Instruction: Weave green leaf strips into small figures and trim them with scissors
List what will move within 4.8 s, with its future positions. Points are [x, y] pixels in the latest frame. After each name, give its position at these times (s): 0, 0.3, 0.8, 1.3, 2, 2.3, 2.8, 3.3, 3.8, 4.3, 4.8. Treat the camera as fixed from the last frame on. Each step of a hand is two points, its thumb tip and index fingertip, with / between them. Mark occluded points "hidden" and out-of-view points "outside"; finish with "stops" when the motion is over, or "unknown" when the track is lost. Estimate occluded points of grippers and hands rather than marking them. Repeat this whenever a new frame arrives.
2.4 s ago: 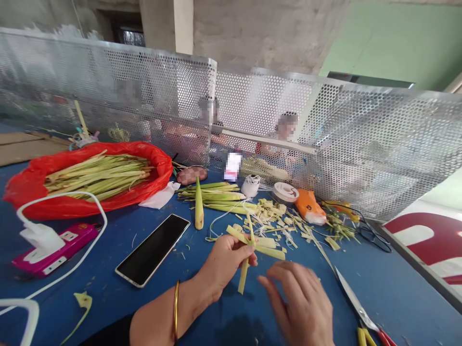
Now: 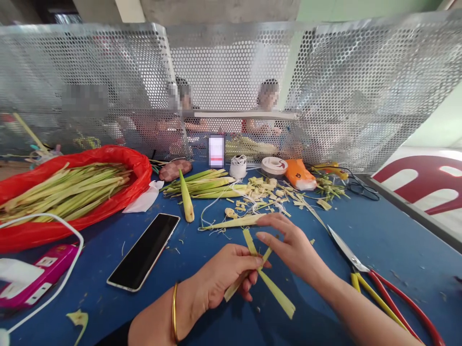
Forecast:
woven green leaf strip figure: [259, 265] [260, 265] [262, 269] [263, 262] [264, 258] [257, 250] [258, 255] [245, 231] stops
left hand: [268, 257]/[270, 267] [275, 259]/[259, 277] [277, 270]/[259, 290] [266, 256]/[265, 269] [268, 251]/[268, 269] [257, 234]/[265, 250] [268, 252]/[270, 259] [253, 234]/[254, 228] [246, 228]/[248, 225] [243, 229]/[249, 236] [243, 229]/[244, 230]
right hand: [259, 234]/[256, 228] [257, 243]/[265, 255] [256, 244]/[259, 255] [260, 234]/[264, 245] [264, 227]/[262, 231] [259, 228]/[259, 239] [256, 234]/[260, 242] [244, 246]/[245, 259] [255, 230]/[253, 246] [251, 238]/[251, 249] [255, 240]/[256, 252]

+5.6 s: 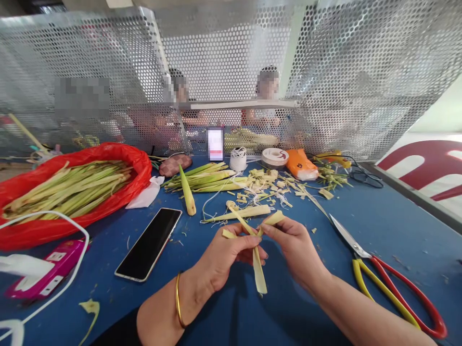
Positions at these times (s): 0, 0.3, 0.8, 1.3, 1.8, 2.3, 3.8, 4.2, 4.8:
woven green leaf strip figure: [257, 235] [259, 232] [250, 225] [253, 232] [258, 240] [254, 235] [253, 233] [253, 237] [245, 224]
left hand: [263, 237]/[261, 237] [247, 214]/[264, 234] [254, 228]/[251, 222] [259, 231]/[261, 230] [262, 232]/[264, 243] [256, 223]/[259, 232] [259, 226]/[260, 237] [260, 231]/[264, 241] [254, 226]/[254, 221]
right hand: [259, 224]/[260, 228] [261, 217]/[260, 223] [254, 233]/[262, 248] [262, 218]/[263, 225] [265, 214]/[265, 214] [277, 202]/[275, 202] [287, 201]/[265, 218] [259, 220]/[265, 229] [255, 234]/[265, 254]

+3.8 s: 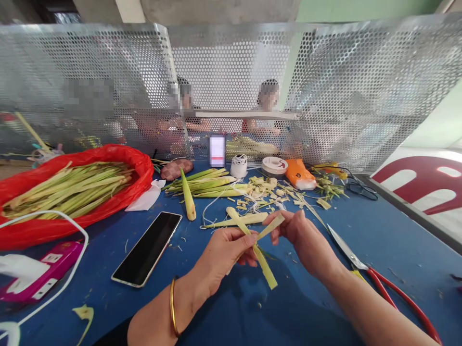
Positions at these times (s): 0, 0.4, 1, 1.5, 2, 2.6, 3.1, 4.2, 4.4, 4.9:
woven green leaf strip figure: [255, 240] [254, 244] [247, 230] [248, 225] [247, 229] [249, 237] [256, 240] [253, 239] [252, 237] [250, 235]
left hand: [260, 233]/[261, 244] [262, 238]/[265, 249] [255, 233]/[256, 228] [257, 227]/[257, 219] [252, 232]/[253, 223] [259, 238]/[258, 235] [260, 236]/[259, 253] [261, 236]/[266, 244] [256, 236]/[265, 240] [254, 231]/[257, 239]
right hand: [288, 209]/[266, 226] [261, 227]/[266, 236] [256, 241]/[265, 262] [250, 249]/[248, 249] [250, 247]/[258, 267] [254, 244]/[260, 263] [262, 241]/[264, 243] [261, 247]/[252, 244] [263, 249]/[250, 243] [251, 264]/[240, 261]

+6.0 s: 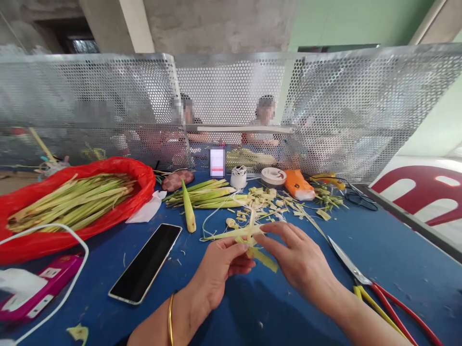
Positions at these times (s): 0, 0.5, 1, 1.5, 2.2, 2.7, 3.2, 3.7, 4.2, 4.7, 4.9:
woven green leaf strip figure: [252, 243] [256, 258] [255, 249] [258, 248] [249, 240] [247, 239] [256, 250] [257, 252] [258, 254] [255, 251] [255, 249]
left hand: [252, 243]/[254, 245] [261, 254]/[258, 260] [261, 251]/[265, 252] [262, 254]/[261, 238] [254, 244]/[251, 240] [250, 240]/[250, 239] [259, 251]/[254, 248] [259, 254]/[254, 248] [261, 254]/[257, 251] [260, 248]/[250, 246] [259, 248]/[249, 243]
right hand: [272, 243]/[254, 237] [265, 260]/[254, 267] [261, 249]/[258, 258] [264, 245]/[264, 257] [261, 254]/[255, 262] [264, 244]/[260, 244] [262, 241]/[264, 248] [261, 251]/[267, 261] [261, 252]/[268, 261] [261, 247]/[259, 254] [260, 247]/[256, 250]

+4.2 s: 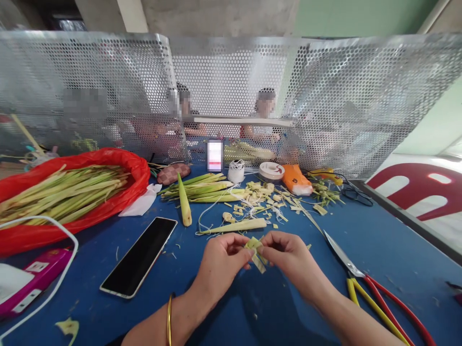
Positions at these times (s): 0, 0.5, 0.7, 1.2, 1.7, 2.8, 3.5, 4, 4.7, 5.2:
left hand: [258, 249]/[254, 246] [257, 243]/[246, 240] [256, 243]/[246, 237] [252, 245]/[244, 239] [256, 248]/[248, 243] [255, 246]/[245, 239] [255, 245]/[244, 238] [255, 246]/[246, 242] [254, 253]/[250, 245] [257, 258]/[250, 244]
right hand: [258, 247]/[265, 256] [258, 242]/[256, 248] [256, 241]/[253, 245] [254, 243]/[246, 241] [258, 243]/[258, 249] [260, 244]/[258, 236] stops

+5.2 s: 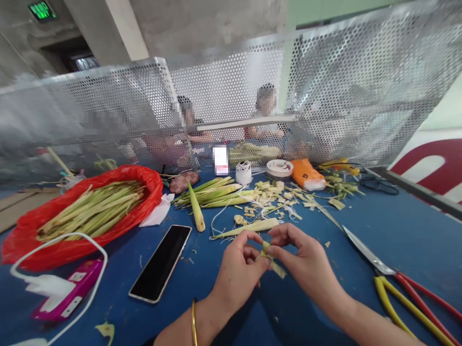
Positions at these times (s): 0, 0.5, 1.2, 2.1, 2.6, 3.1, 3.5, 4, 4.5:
woven green leaf strip figure: [267, 254] [269, 256] [265, 252] [270, 268] [284, 286] [282, 282] [266, 259] [265, 253] [257, 236]
left hand: [271, 259]/[263, 246] [272, 261]/[265, 249] [267, 259]/[264, 245] [271, 277]/[269, 244] [289, 298]/[289, 305] [288, 270]/[294, 291] [271, 247]/[276, 264] [269, 245]/[274, 258] [272, 246]/[275, 245]
right hand: [270, 245]/[270, 237] [265, 248]/[270, 245] [270, 246]/[273, 250] [270, 260]/[272, 267] [269, 258]/[273, 262] [263, 248]/[272, 257] [265, 239]/[269, 251] [272, 231]/[271, 238] [259, 250]/[255, 262]

